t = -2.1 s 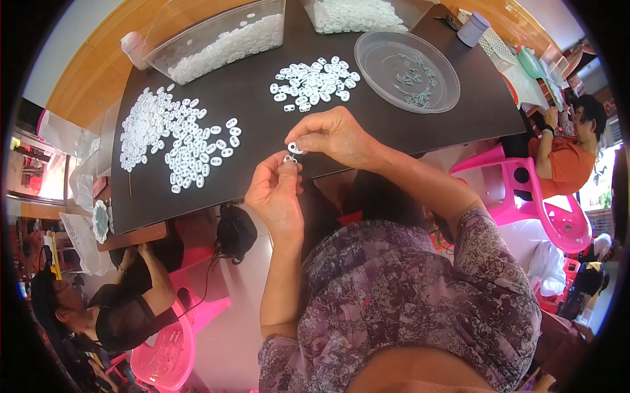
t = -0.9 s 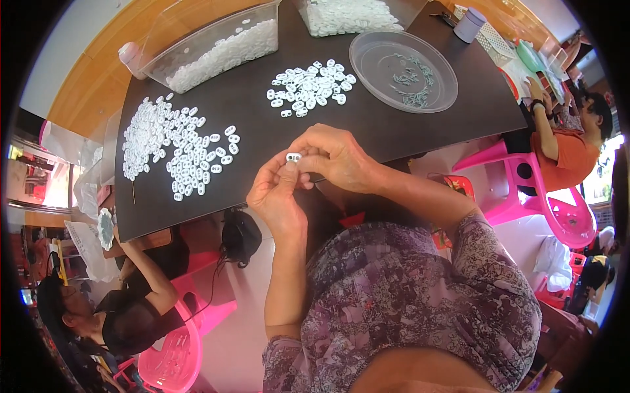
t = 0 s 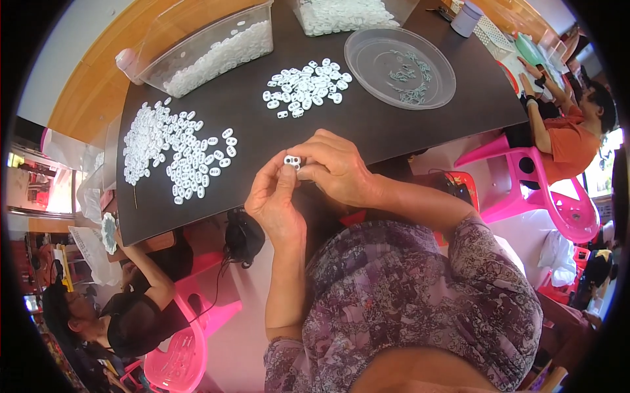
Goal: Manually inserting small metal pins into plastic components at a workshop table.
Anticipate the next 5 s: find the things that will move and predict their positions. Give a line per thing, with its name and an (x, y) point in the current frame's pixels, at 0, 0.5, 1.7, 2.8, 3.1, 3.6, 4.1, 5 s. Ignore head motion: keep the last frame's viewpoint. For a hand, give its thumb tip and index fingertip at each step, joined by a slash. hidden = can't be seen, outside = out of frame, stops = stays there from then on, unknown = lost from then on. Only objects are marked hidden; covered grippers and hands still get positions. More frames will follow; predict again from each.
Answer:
white oval plastic piece: (293, 166) (297, 166) (300, 158) (297, 167) (293, 168) (291, 166) (287, 166) outside
white oval plastic piece: (291, 160) (294, 159) (297, 151) (294, 161) (290, 162) (288, 161) (286, 162) outside
left hand: (288, 166)/(282, 154) (289, 166)/(284, 151) (290, 156)/(285, 145) (283, 165)/(284, 159) (281, 167)/(283, 161) (277, 167)/(279, 159) (273, 168)/(278, 166) (280, 118)/(281, 119)
right hand: (303, 168)/(293, 154) (305, 168)/(297, 150) (307, 164)/(303, 143) (302, 172)/(296, 153) (297, 174)/(293, 154) (294, 173)/(292, 150) (292, 169)/(291, 154) outside

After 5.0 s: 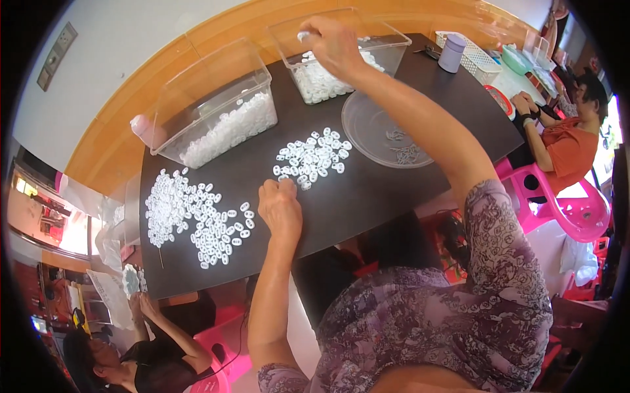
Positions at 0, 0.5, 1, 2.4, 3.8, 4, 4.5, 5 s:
white oval plastic piece: (282, 179) (294, 197) (308, 216) (306, 216) (309, 223) stops
left hand: (290, 188)/(291, 188) (289, 199)/(287, 196) (308, 217)/(303, 216) (305, 219)/(300, 219) (307, 222)/(306, 221) (309, 222)/(307, 221) (309, 225)/(306, 221) (311, 228)/(305, 222)
right hand: (305, 36)/(306, 29) (368, 100)/(367, 99) (402, 141)/(403, 137) (348, 125)/(348, 124) (322, 222)/(322, 218) (322, 226)/(323, 221) stops

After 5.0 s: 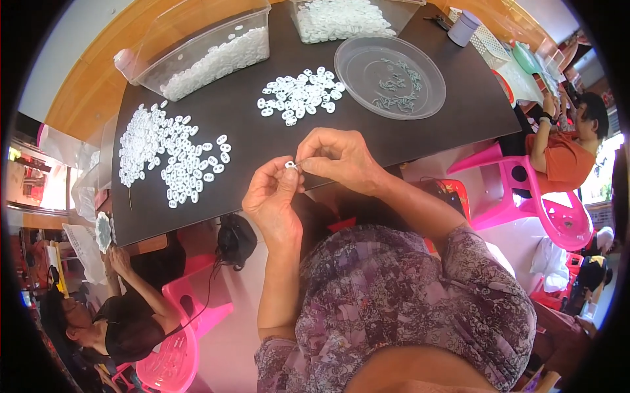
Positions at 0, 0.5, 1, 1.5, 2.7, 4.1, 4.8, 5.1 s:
white oval plastic piece: (290, 165) (292, 169) (289, 170) (288, 170) (285, 173) (283, 170) (278, 169) (283, 165)
white oval plastic piece: (291, 122) (291, 122) (291, 122) (291, 122) (291, 122) (291, 122) (295, 123) (296, 146)
small metal pin: (297, 165) (298, 168) (295, 168) (294, 168) (291, 171) (289, 168) (283, 165) (288, 161)
left hand: (292, 166)/(287, 159) (295, 169)/(289, 163) (291, 171)/(286, 165) (291, 171)/(286, 165) (285, 177)/(281, 167) (284, 171)/(278, 161) (277, 170)/(276, 162) (282, 166)/(280, 159)
right hand: (308, 165)/(306, 163) (306, 168)/(307, 167) (303, 170)/(302, 168) (302, 171)/(300, 169) (298, 172)/(296, 172) (305, 152)/(296, 140) (307, 127)/(303, 120) (297, 141)/(294, 138)

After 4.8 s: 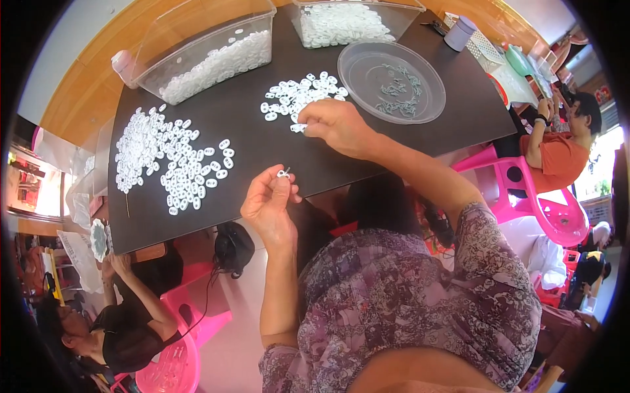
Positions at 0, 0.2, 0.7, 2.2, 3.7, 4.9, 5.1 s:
white oval plastic piece: (282, 174) (289, 170) (288, 176) (290, 179) (291, 186) (318, 67) hidden
white oval plastic piece: (298, 128) (301, 151) (295, 162) (290, 176) (289, 180) (319, 65) hidden
left hand: (282, 175)/(280, 167) (288, 170)/(285, 163) (288, 175)/(285, 166) (287, 177)/(282, 165) (280, 187)/(281, 173) (268, 160)/(265, 148) (279, 138)/(280, 128)
right hand: (310, 132)/(306, 124) (303, 145)/(299, 142) (298, 158)/(293, 154) (301, 179)/(292, 170) (294, 189)/(293, 171) (327, 73)/(325, 62) outside

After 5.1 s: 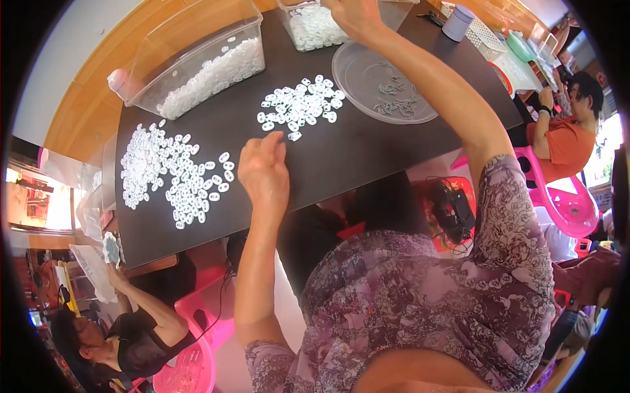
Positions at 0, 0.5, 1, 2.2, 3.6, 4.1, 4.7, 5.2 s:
white oval plastic piece: (294, 136) (298, 136) (293, 136) (287, 144) (313, 176) stops
left hand: (279, 148)/(279, 138) (294, 140)/(293, 135) (288, 141)/(283, 133) (276, 139)/(277, 140) (310, 175)/(310, 175) (310, 174)/(307, 175) (308, 173)/(304, 168) (308, 174)/(309, 171)
right hand: (323, 0)/outside outside (304, 128)/(300, 122) (296, 143)/(296, 142) (383, 99)/(379, 96) (379, 102)/(372, 96) (379, 80)/(373, 76) (371, 83)/(371, 80)

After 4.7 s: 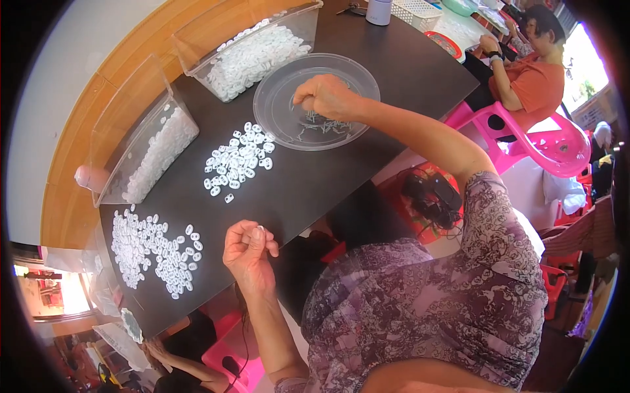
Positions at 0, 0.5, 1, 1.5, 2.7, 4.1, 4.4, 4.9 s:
white oval plastic piece: (260, 228) (260, 230) (260, 233) (260, 239) (261, 247) (257, 246) (253, 246) (242, 242)
small metal pin: hidden hidden hidden (260, 232) (261, 242) (258, 244) (254, 245) (243, 242)
left hand: (258, 228)/(255, 224) (257, 231)/(259, 226) (262, 231)/(260, 222) (260, 239)/(252, 232) (261, 251)/(257, 243) (257, 248)/(255, 244) (255, 248)/(253, 245) (243, 243)/(241, 239)
right hand: (305, 105)/(299, 103) (302, 108)/(301, 105) (286, 146)/(283, 144) (266, 228)/(261, 227) (267, 242)/(263, 235) (263, 243)/(263, 242) (258, 242)/(260, 243) (250, 240)/(255, 237)

